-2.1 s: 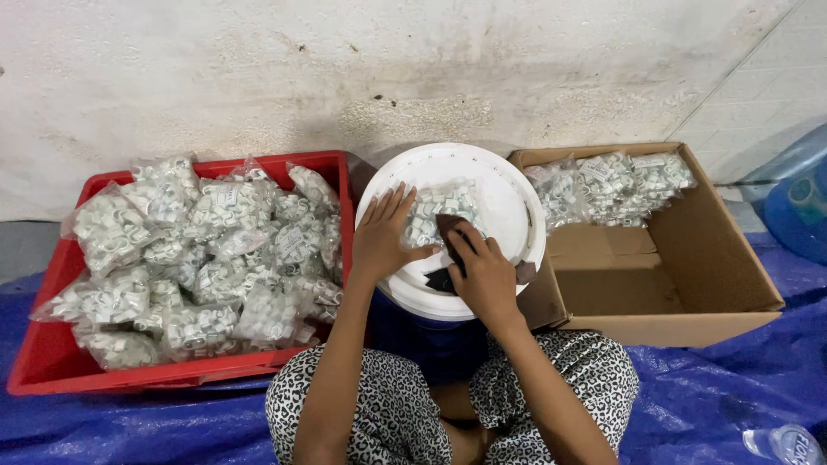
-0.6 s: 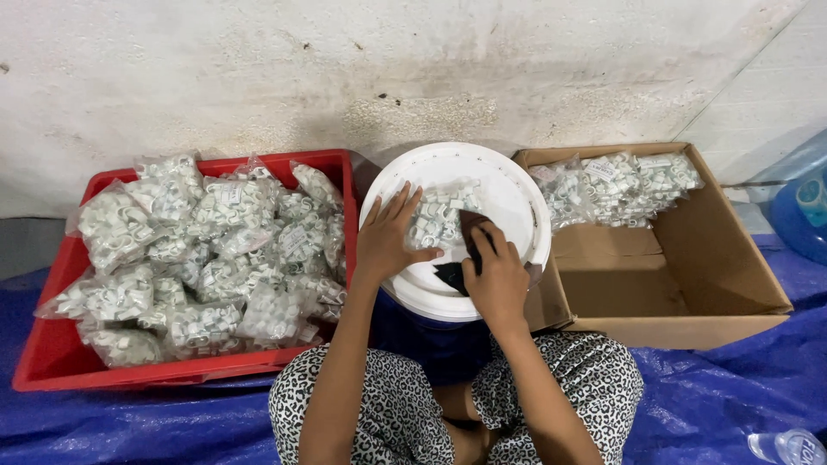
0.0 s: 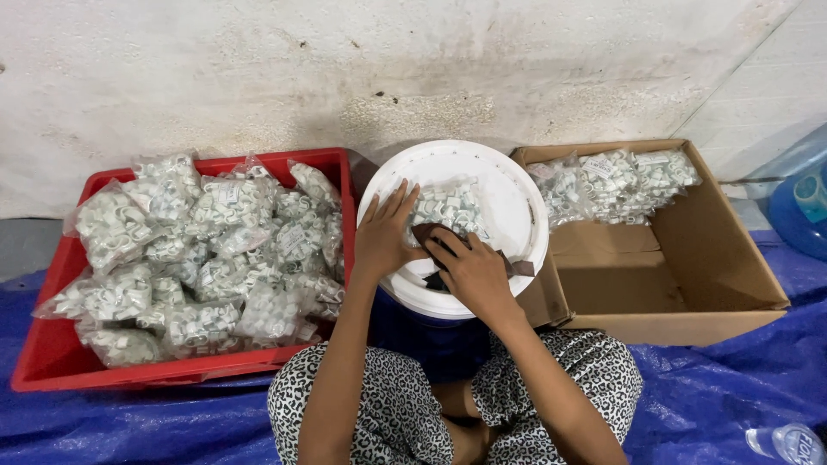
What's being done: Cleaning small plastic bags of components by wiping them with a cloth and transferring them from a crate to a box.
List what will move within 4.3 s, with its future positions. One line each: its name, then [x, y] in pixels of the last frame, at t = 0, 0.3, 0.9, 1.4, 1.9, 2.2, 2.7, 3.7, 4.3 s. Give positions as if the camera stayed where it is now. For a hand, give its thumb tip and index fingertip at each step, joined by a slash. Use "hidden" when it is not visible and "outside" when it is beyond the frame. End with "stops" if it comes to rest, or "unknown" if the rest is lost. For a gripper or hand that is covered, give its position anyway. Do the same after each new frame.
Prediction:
dark brown and black cloth: [442, 251] [462, 242] [464, 241] [442, 249] [452, 244] [450, 246] [460, 241] [450, 245] [470, 248]
left hand: [428, 254]/[418, 186] [441, 254]/[419, 187] [442, 253]/[419, 186] [427, 255]/[419, 186] [442, 253]/[419, 187] [440, 254]/[419, 187] [443, 255]/[420, 189] [440, 252]/[422, 186] [445, 233]/[410, 189]
right hand: [444, 267]/[428, 244] [461, 260]/[462, 232] [464, 258]/[465, 230] [446, 267]/[429, 246] [455, 263]/[445, 236] [455, 264]/[444, 240] [454, 268]/[460, 233] [456, 268]/[448, 237] [479, 265]/[468, 235]

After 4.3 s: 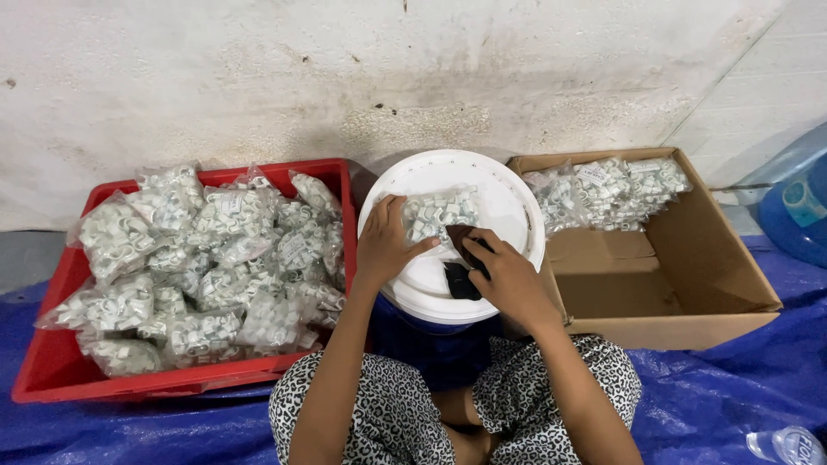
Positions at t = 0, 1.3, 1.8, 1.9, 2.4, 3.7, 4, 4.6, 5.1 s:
dark brown and black cloth: [465, 256] [455, 255] [466, 248] [454, 255] [469, 248] [469, 247] [443, 262] [448, 256] [458, 250]
left hand: [441, 242]/[405, 199] [451, 262]/[426, 192] [452, 254]/[414, 196] [449, 256]/[417, 196] [452, 265]/[422, 195] [449, 264]/[420, 195] [440, 265]/[420, 196] [443, 264]/[419, 196] [447, 263]/[419, 194]
right hand: [475, 272]/[463, 243] [459, 275]/[451, 248] [464, 266]/[467, 237] [456, 272]/[451, 245] [464, 264]/[471, 235] [463, 266]/[473, 236] [451, 279]/[442, 252] [455, 274]/[448, 246] [462, 267]/[461, 236]

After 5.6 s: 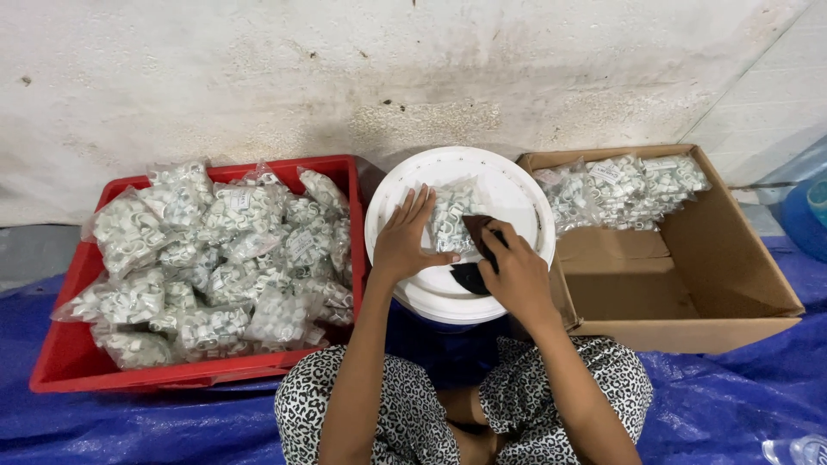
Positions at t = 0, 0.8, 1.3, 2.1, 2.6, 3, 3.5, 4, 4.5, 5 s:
dark brown and black cloth: [477, 247] [477, 248] [480, 244] [475, 247] [457, 256] [484, 248] [477, 253] [461, 251] [477, 247] [479, 248]
left hand: [460, 261]/[434, 191] [460, 261]/[433, 191] [460, 259]/[432, 190] [456, 261]/[431, 191] [450, 256]/[430, 189] [448, 249]/[428, 193] [467, 263]/[439, 197] [450, 267]/[436, 195] [453, 261]/[436, 191] [453, 258]/[440, 196]
right hand: [485, 263]/[482, 234] [478, 270]/[480, 237] [482, 261]/[488, 231] [474, 266]/[481, 236] [468, 273]/[458, 249] [490, 257]/[494, 227] [487, 269]/[481, 239] [463, 275]/[463, 243] [471, 266]/[482, 235] [476, 265]/[489, 232]

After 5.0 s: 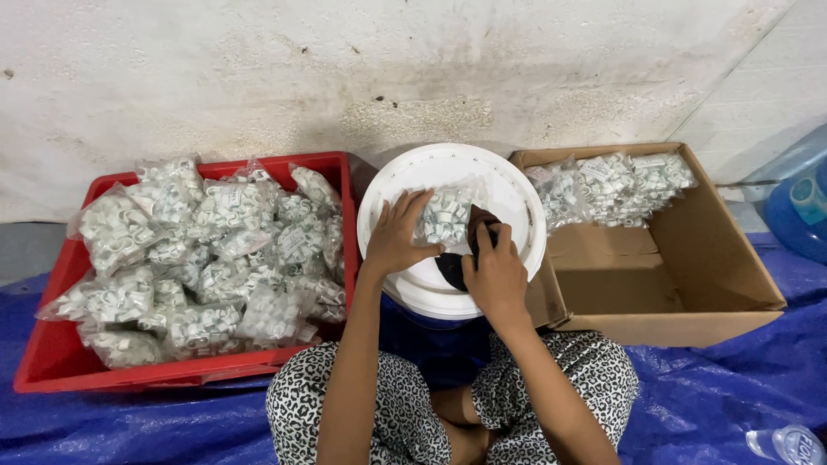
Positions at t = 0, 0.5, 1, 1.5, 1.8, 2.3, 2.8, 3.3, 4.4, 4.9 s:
dark brown and black cloth: [472, 242] [466, 243] [443, 249] [441, 247] [462, 247] [439, 254] [474, 244] [455, 248] [447, 247] [453, 243]
right hand: [469, 259]/[481, 225] [465, 263]/[475, 230] [444, 272]/[444, 242] [436, 275]/[441, 242] [460, 266]/[467, 234] [444, 277]/[438, 246] [470, 262]/[486, 230] [457, 266]/[460, 238] [449, 270]/[449, 240] [446, 267]/[456, 235]

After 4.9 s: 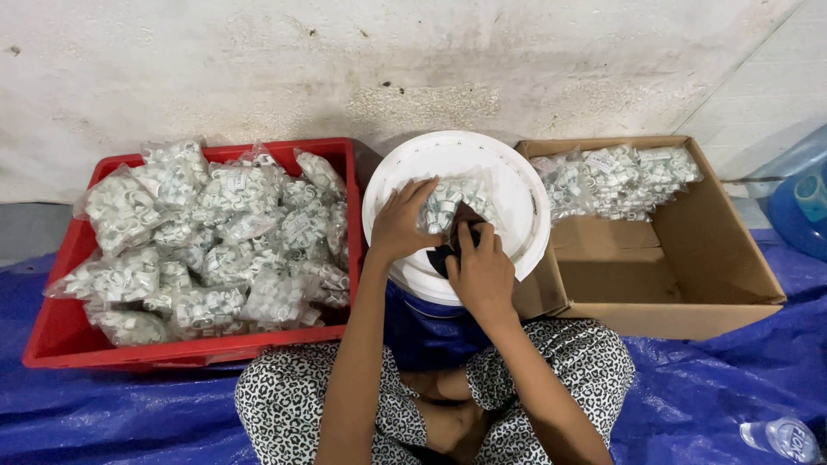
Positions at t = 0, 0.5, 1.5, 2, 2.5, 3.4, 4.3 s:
dark brown and black cloth: [460, 232] [472, 228] [467, 231] [444, 239] [480, 231] [450, 233] [458, 235]
right hand: [452, 256]/[463, 225] [465, 249]/[479, 218] [466, 251]/[475, 220] [450, 263]/[443, 235] [480, 246]/[491, 217] [454, 260]/[452, 230] [459, 257]/[460, 232]

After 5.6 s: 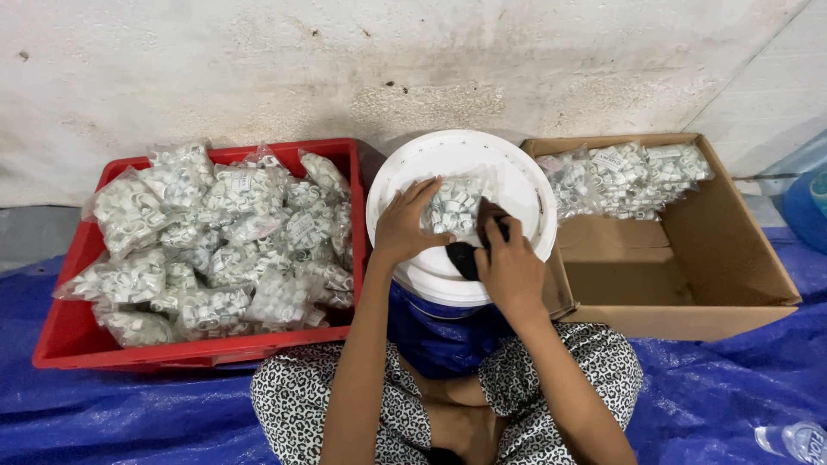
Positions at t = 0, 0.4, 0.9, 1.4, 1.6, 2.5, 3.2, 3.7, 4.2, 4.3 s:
dark brown and black cloth: [481, 232] [456, 230] [477, 232] [479, 234] [464, 247] [485, 234] [475, 232] [474, 226] stops
right hand: [482, 254]/[490, 224] [452, 260]/[451, 231] [478, 251]/[483, 223] [480, 253]/[486, 226] [474, 262]/[467, 239] [485, 249]/[496, 220] [475, 254]/[481, 223] [468, 247]/[481, 217] [475, 246]/[486, 218] [476, 245]/[491, 216]

